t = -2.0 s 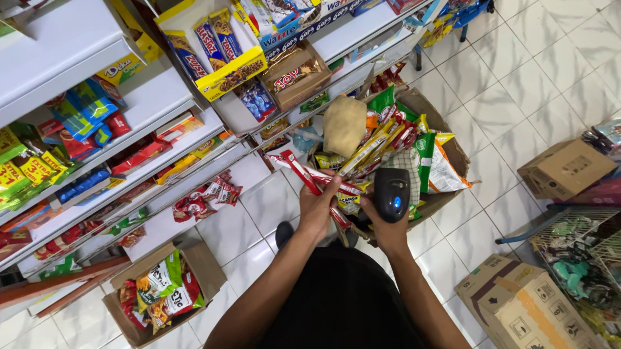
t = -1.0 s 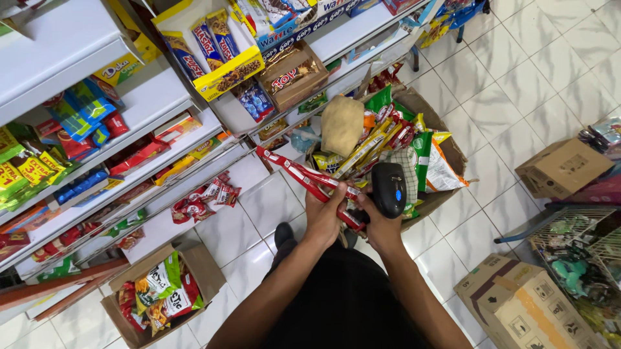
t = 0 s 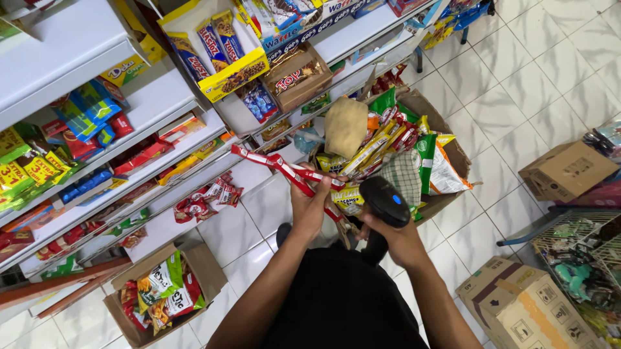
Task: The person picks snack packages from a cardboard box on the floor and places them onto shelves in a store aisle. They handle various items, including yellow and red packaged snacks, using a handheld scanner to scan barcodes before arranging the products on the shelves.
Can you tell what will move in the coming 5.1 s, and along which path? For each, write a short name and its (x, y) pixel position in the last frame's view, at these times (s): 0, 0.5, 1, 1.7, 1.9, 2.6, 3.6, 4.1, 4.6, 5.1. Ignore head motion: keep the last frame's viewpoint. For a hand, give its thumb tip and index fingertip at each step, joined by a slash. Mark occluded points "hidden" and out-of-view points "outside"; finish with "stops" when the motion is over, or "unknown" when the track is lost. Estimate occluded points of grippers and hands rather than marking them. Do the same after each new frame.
black handheld barcode scanner: (384, 205) (374, 212) (387, 184) (382, 189) (375, 191) (387, 210) (402, 191) (390, 178) (407, 156) (425, 113)
long red and white snack stick: (289, 168) (292, 172) (302, 178) (315, 163) (320, 160) (349, 161) (358, 152) (332, 153) (331, 118) (362, 32)
long red and white snack stick: (307, 190) (312, 192) (319, 195) (318, 191) (319, 196) (327, 189) (335, 185) (334, 182) (335, 141) (327, 52)
left hand: (327, 177)/(316, 172) (331, 178)/(317, 171) (345, 187)/(328, 178) (341, 187)/(327, 171) (336, 185)/(334, 177) (346, 206)/(351, 179) (359, 209)/(358, 169) (358, 185)/(354, 167) (368, 149)/(362, 135) (360, 51)/(353, 23)
right hand: (366, 218)/(365, 210) (356, 228)/(356, 222) (358, 195)/(366, 186) (354, 198)/(362, 190) (349, 199)/(355, 194) (378, 237)/(377, 221) (384, 218)/(386, 205) (370, 196)/(371, 185) (374, 163)/(383, 148) (387, 95)/(405, 89)

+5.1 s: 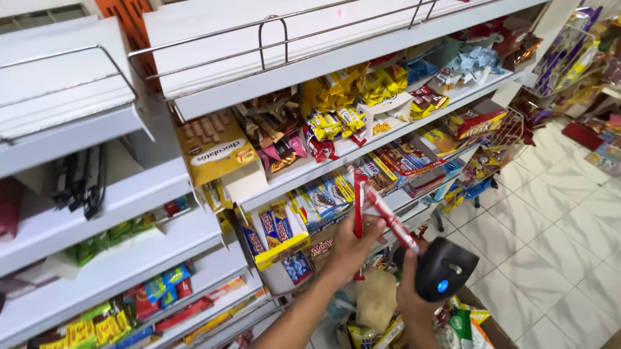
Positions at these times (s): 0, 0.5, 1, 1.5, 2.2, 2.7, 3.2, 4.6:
black handheld barcode scanner: (442, 270) (427, 193) (398, 220) (400, 240) (410, 256) (405, 257) (390, 252) (413, 266)
long red and white snack stick: (383, 210) (386, 150) (366, 128) hidden hidden hidden hidden hidden
long red and white snack stick: (358, 221) (337, 209) (353, 212) (337, 215) (312, 239) (313, 239) (295, 241) (349, 209)
left hand: (383, 223)/(376, 201) (332, 192)/(350, 183) (350, 204)/(355, 196) (338, 223)/(347, 203) (348, 246)/(344, 232) (348, 253)/(345, 239) (340, 255)/(336, 242) (377, 242)/(380, 227)
right hand: (408, 253)/(422, 249) (399, 174)/(411, 171) (371, 219)/(385, 206) (370, 248)/(378, 237) (371, 253)/(388, 246) (367, 254)/(383, 248) (359, 255)/(371, 248) (380, 257)/(395, 248)

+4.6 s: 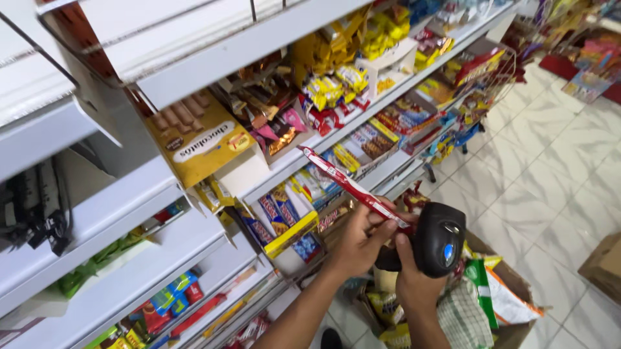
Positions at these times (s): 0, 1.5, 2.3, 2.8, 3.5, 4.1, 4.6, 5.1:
black handheld barcode scanner: (436, 239) (373, 135) (453, 234) (460, 306) (499, 336) (506, 335) (535, 336) (533, 314)
long red and white snack stick: (355, 190) (346, 106) hidden hidden hidden hidden hidden hidden
green checkered cloth: hidden hidden hidden (480, 317) (480, 317) (480, 317) (480, 317) (493, 308)
left hand: (394, 222)/(392, 204) (350, 155)/(344, 134) (422, 233)/(421, 217) (433, 310)/(433, 296) (438, 279)/(442, 270) (438, 274)/(446, 259) (447, 274)/(447, 253) (485, 306)/(483, 295)
right hand: (400, 236)/(412, 224) (351, 136)/(367, 128) (428, 237)/(431, 230) (450, 318)/(469, 296) (480, 343)/(483, 327) (488, 342)/(488, 325) (515, 345)/(513, 328) (513, 327)/(514, 317)

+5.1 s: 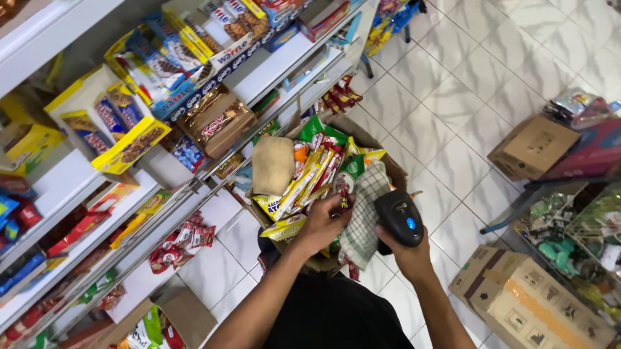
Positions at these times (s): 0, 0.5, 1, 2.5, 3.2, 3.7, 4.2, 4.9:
black handheld barcode scanner: (399, 218) (372, 217) (302, 227) (241, 252) (323, 237) (305, 231) (270, 236) (281, 222)
green checkered cloth: (364, 215) (345, 222) (273, 229) (192, 247) (231, 256) (219, 233) (181, 242) (181, 242)
long red and white snack stick: (344, 204) (326, 215) (266, 176) (224, 202) (253, 236) (254, 232) (249, 233) (229, 221)
long red and white snack stick: hidden hidden hidden hidden (240, 213) (241, 220) (237, 218) (214, 233)
left hand: (352, 213)/(354, 203) (337, 225)/(339, 212) (274, 208)/(277, 196) (240, 215)/(246, 206) (242, 212)/(252, 215) (243, 218)/(252, 214) (239, 222)/(249, 217) (228, 228)/(228, 221)
right hand: (377, 231)/(383, 222) (351, 230)/(358, 222) (288, 242)/(296, 212) (240, 267)/(242, 237) (298, 245)/(315, 236) (283, 242)/(298, 230) (251, 246)/(260, 237) (260, 236)/(267, 227)

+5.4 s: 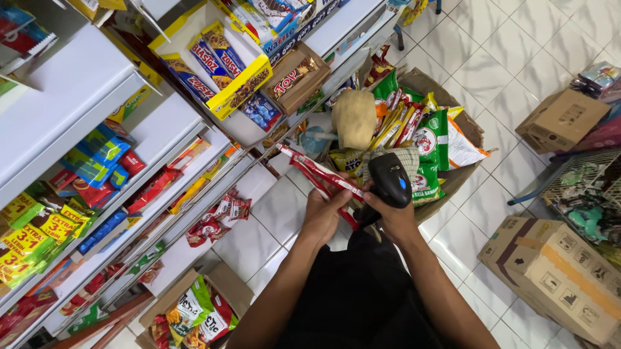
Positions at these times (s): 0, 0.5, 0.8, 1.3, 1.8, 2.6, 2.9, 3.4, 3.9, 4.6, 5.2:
black handheld barcode scanner: (389, 181) (397, 186) (396, 185) (385, 183) (381, 208) (376, 197) (394, 191) (403, 190) (399, 189) (396, 188) (383, 217)
long red and white snack stick: (323, 174) (317, 179) (313, 183) (302, 178) (285, 179) (293, 172) (288, 177) (311, 167) (315, 162) (318, 165) (299, 166)
long red and white snack stick: (325, 191) (325, 193) (324, 196) (317, 196) (304, 194) (311, 192) (314, 196) (318, 201) (317, 207) (310, 212) (301, 209)
left hand: (349, 192)/(346, 177) (355, 194)/(344, 176) (356, 191)/(344, 183) (348, 191)/(335, 182) (332, 181)/(318, 173) (322, 175)/(325, 171) (339, 185)/(331, 177) (358, 202)/(353, 192) (360, 209)/(361, 198) (356, 211)/(366, 198) (344, 197)/(350, 181)
right hand: (365, 196)/(369, 182) (371, 194)/(378, 184) (370, 195)/(376, 184) (364, 199)/(367, 186) (365, 224)/(363, 221) (355, 214)/(363, 200) (366, 204)/(370, 196) (376, 201)/(382, 189) (378, 202)/(382, 192) (374, 200)/(377, 189) (367, 238)/(373, 235)

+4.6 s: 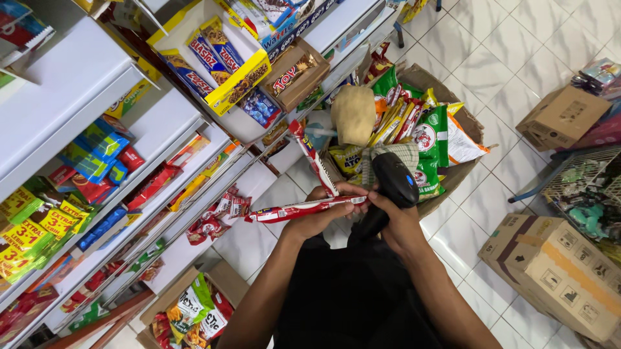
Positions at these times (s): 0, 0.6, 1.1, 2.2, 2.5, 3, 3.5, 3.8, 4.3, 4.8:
black handheld barcode scanner: (393, 183) (380, 213) (376, 217) (441, 138) (457, 114) (441, 22) outside outside (393, 6) (403, 39)
long red and white snack stick: (314, 161) (296, 163) (298, 166) (322, 101) (341, 65) (307, 27) (294, 9) (284, 31) (320, 16) outside
long red and white snack stick: (306, 207) (297, 204) (296, 207) (378, 114) (394, 66) outside outside outside stops
left hand: (353, 207)/(363, 194) (341, 193)/(347, 177) (341, 196)/(345, 180) (378, 128)/(381, 126) (381, 93)/(369, 83) (316, 46)/(321, 33) (305, 52)/(309, 39) (291, 50)/(297, 36) (327, 31)/(324, 26) outside
right hand: (371, 196)/(374, 185) (364, 234)/(370, 231) (361, 237)/(367, 233) (416, 149)/(422, 134) (420, 113)/(434, 106) (399, 15)/(414, 5) outside outside (358, 17)/outside (363, 51)/(377, 15)

